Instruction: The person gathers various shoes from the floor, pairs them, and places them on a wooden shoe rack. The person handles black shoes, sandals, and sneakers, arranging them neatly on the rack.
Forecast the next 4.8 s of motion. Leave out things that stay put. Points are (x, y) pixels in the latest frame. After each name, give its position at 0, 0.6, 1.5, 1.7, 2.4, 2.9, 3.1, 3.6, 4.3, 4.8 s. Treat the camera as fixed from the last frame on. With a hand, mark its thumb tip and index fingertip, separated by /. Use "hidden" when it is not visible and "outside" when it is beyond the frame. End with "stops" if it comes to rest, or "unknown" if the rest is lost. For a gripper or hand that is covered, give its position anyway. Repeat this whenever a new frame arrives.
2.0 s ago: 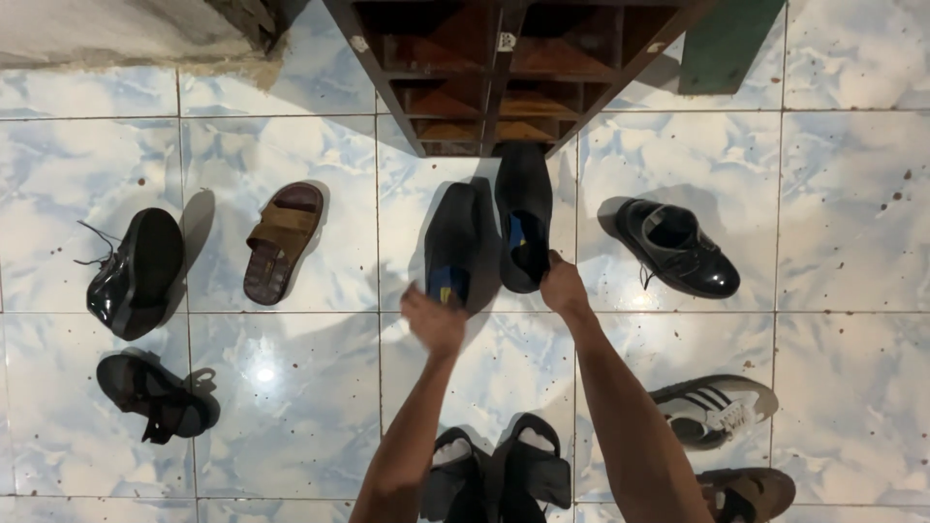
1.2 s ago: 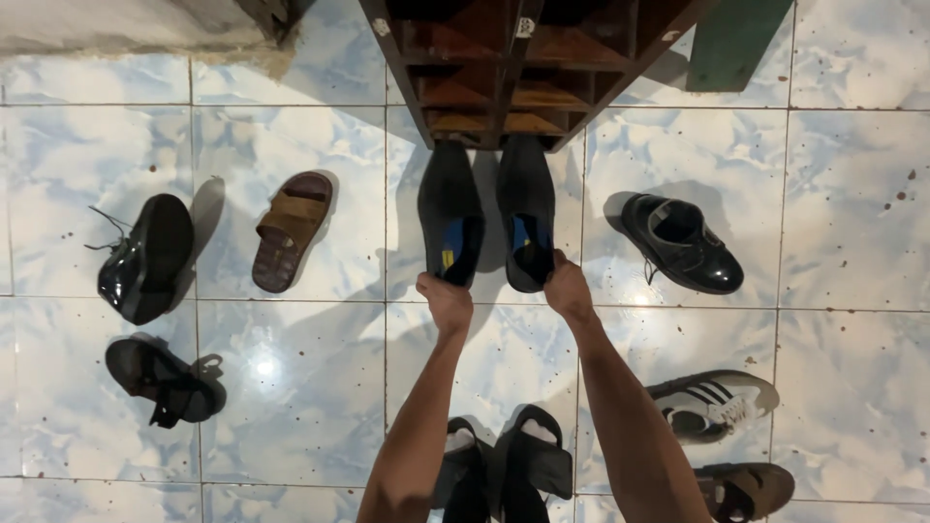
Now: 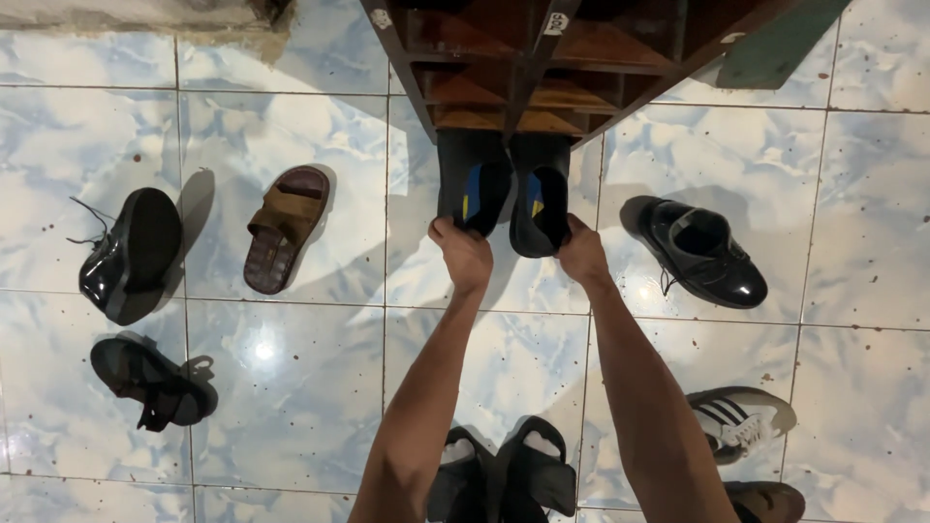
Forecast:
left hand: (468, 237)/(452, 224) (461, 218)/(446, 206) (473, 209)/(452, 209) (475, 211)/(456, 210) (445, 219)/(449, 211) (470, 207)/(457, 208) (482, 215)/(457, 200) (541, 313)/(509, 242) unknown
right hand: (555, 249)/(556, 220) (559, 223)/(558, 199) (548, 221)/(541, 209) (553, 224)/(540, 210) (539, 229)/(551, 198) (544, 216)/(565, 195) (538, 239)/(561, 215) (568, 295)/(586, 245) unknown

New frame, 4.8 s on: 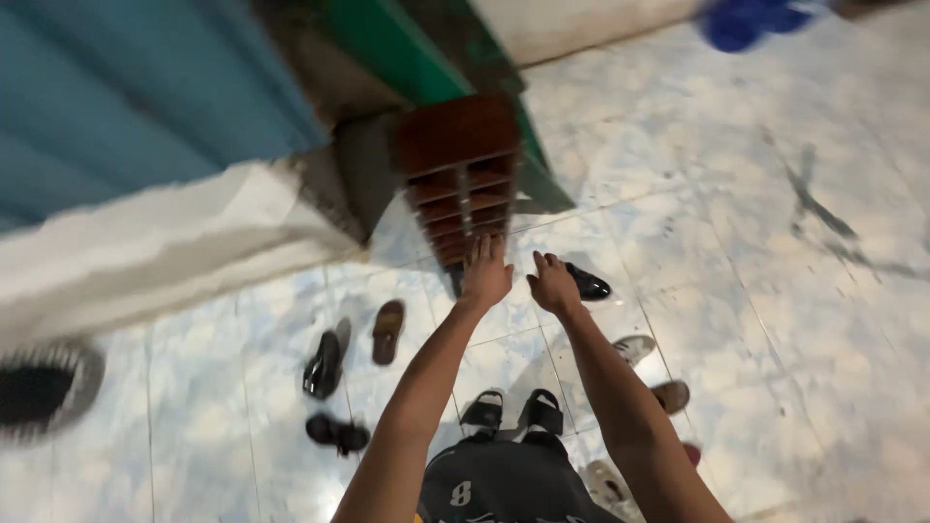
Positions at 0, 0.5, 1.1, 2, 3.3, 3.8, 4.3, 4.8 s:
left hand: (511, 266)/(498, 236) (676, 316)/(678, 280) (800, 412)/(830, 378) (817, 510)/(857, 487) (757, 399)/(761, 382) (705, 395)/(700, 383) (667, 405)/(668, 388) (668, 401)/(676, 391)
right hand: (528, 276)/(535, 252) (684, 328)/(708, 308) (824, 481)/(877, 497) outside (740, 439)/(758, 454) (686, 422)/(699, 436) (654, 411)/(671, 424) (665, 417)/(675, 419)

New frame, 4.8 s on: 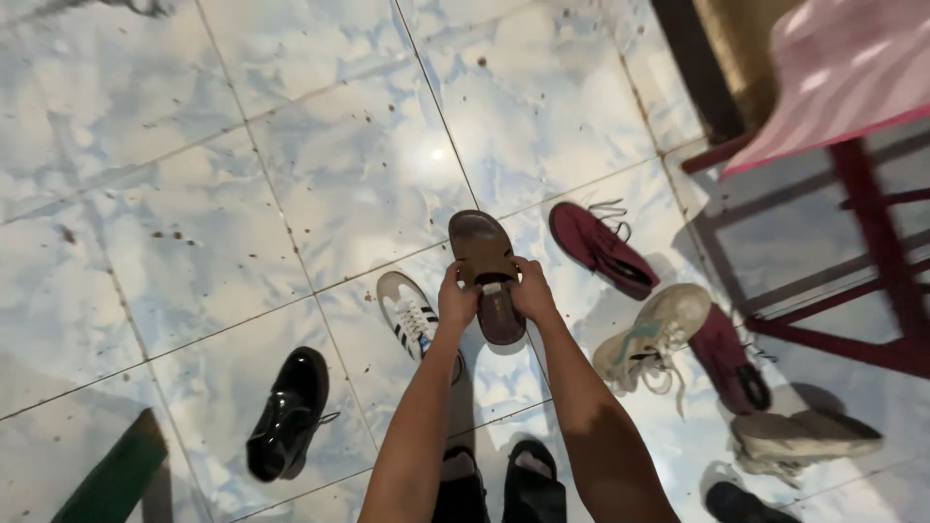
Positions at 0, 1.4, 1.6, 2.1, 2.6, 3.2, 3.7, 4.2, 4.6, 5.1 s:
brown slide sandal: (487, 276) outside outside outside outside outside outside outside stops

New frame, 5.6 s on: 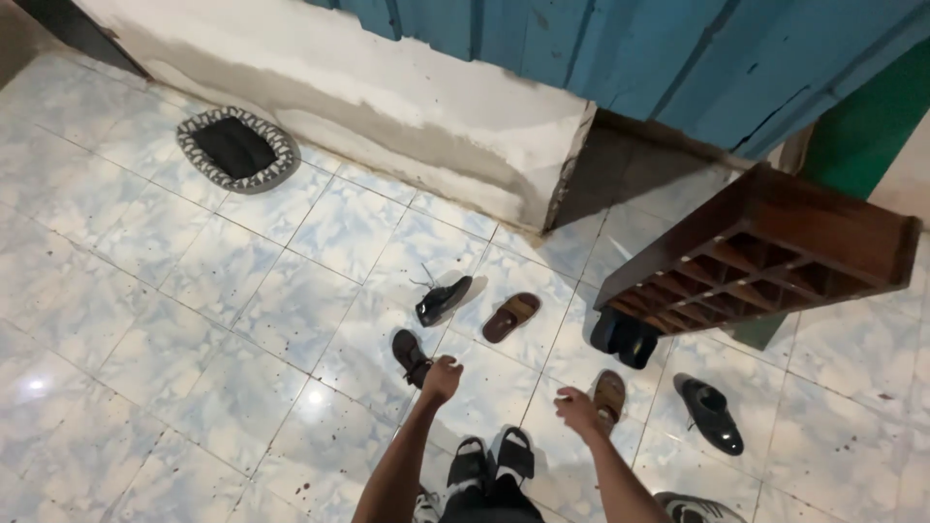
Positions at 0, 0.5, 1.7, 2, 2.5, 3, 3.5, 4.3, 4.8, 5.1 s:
brown slide sandal: (510, 317) (510, 317) (510, 317) (511, 315) (511, 316) (510, 318) (517, 328) (590, 377) (607, 405) (595, 405)
left hand: (463, 363)/(457, 360) (485, 307)/(473, 299) (508, 307)/(504, 301) (500, 315)/(499, 303) (499, 320)/(505, 305) (495, 323)/(498, 311) (504, 317)/(505, 315) (579, 370)/(582, 358) (601, 397)/(601, 385) (589, 402)/(590, 388)
right hand: (555, 399)/(555, 393) (538, 343)/(542, 338) (516, 329)/(526, 322) (512, 328)/(529, 321) (504, 315)/(519, 308) (507, 316)/(512, 313) (520, 325)/(529, 316) (609, 383)/(621, 368) (629, 408)/(636, 394) (611, 410)/(619, 396)

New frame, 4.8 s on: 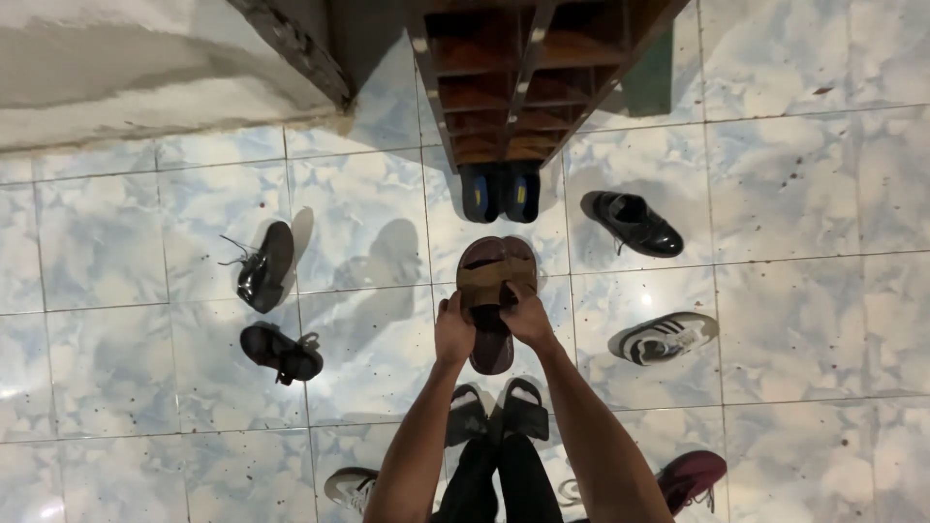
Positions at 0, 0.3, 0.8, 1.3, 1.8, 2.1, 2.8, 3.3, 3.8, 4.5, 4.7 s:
brown slide sandal: (522, 264) (522, 264) (522, 264) (522, 264) (518, 280) (516, 282) (515, 281) (527, 285) stops
brown slide sandal: (487, 304) (484, 301) (479, 289) stops
left hand: (463, 310)/(459, 291) (465, 311)/(462, 292) (461, 299)/(459, 283) (461, 295)/(454, 284) (496, 270)/(490, 259) (500, 274)/(502, 260) (479, 277)/(479, 266) (478, 289)/(473, 265) (472, 294)/(471, 260) (475, 293)/(475, 278) (473, 299)/(475, 283)
right hand: (501, 307)/(507, 278) (494, 307)/(500, 281) (485, 296)/(491, 276) (486, 301)/(487, 274) (522, 297)/(519, 292) (521, 296)/(522, 293) (517, 284)/(523, 276) (531, 288)/(539, 292) (524, 297)/(518, 290) (515, 291)/(520, 298) (523, 293)/(524, 299)

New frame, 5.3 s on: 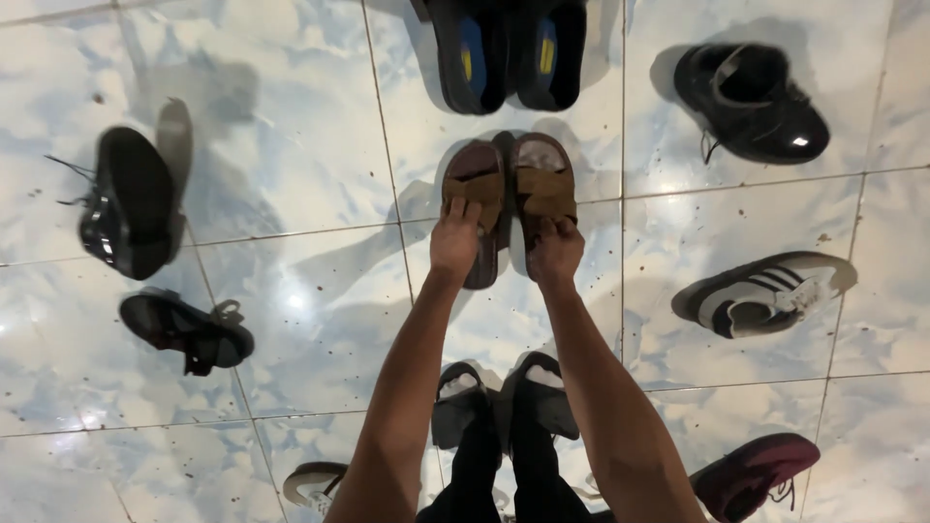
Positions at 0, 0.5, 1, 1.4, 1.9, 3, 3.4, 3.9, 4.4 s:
brown slide sandal: (545, 203) (538, 202) (553, 219) (576, 150) (589, 85) (595, 3) outside (580, 2) (574, 15)
brown slide sandal: (472, 211) (477, 207) (481, 216) (490, 147) (486, 99) (483, 35) (484, 18) (477, 15) (479, 4)
left hand: (476, 225)/(475, 209) (480, 244)/(454, 240) (459, 255)/(460, 250) (461, 193)/(464, 186) (457, 143)/(460, 137) (448, 74)/(448, 62) (449, 54)/(449, 35) (439, 9)/outside (441, 12)/(451, 10)
right hand: (550, 223)/(548, 233) (559, 243)/(576, 238) (579, 260)/(577, 250) (591, 211)/(591, 200) (613, 138)/(609, 131) (614, 52)/(603, 48) (611, 34)/(614, 38) (602, 20)/(595, 21) (598, 17)/(597, 15)

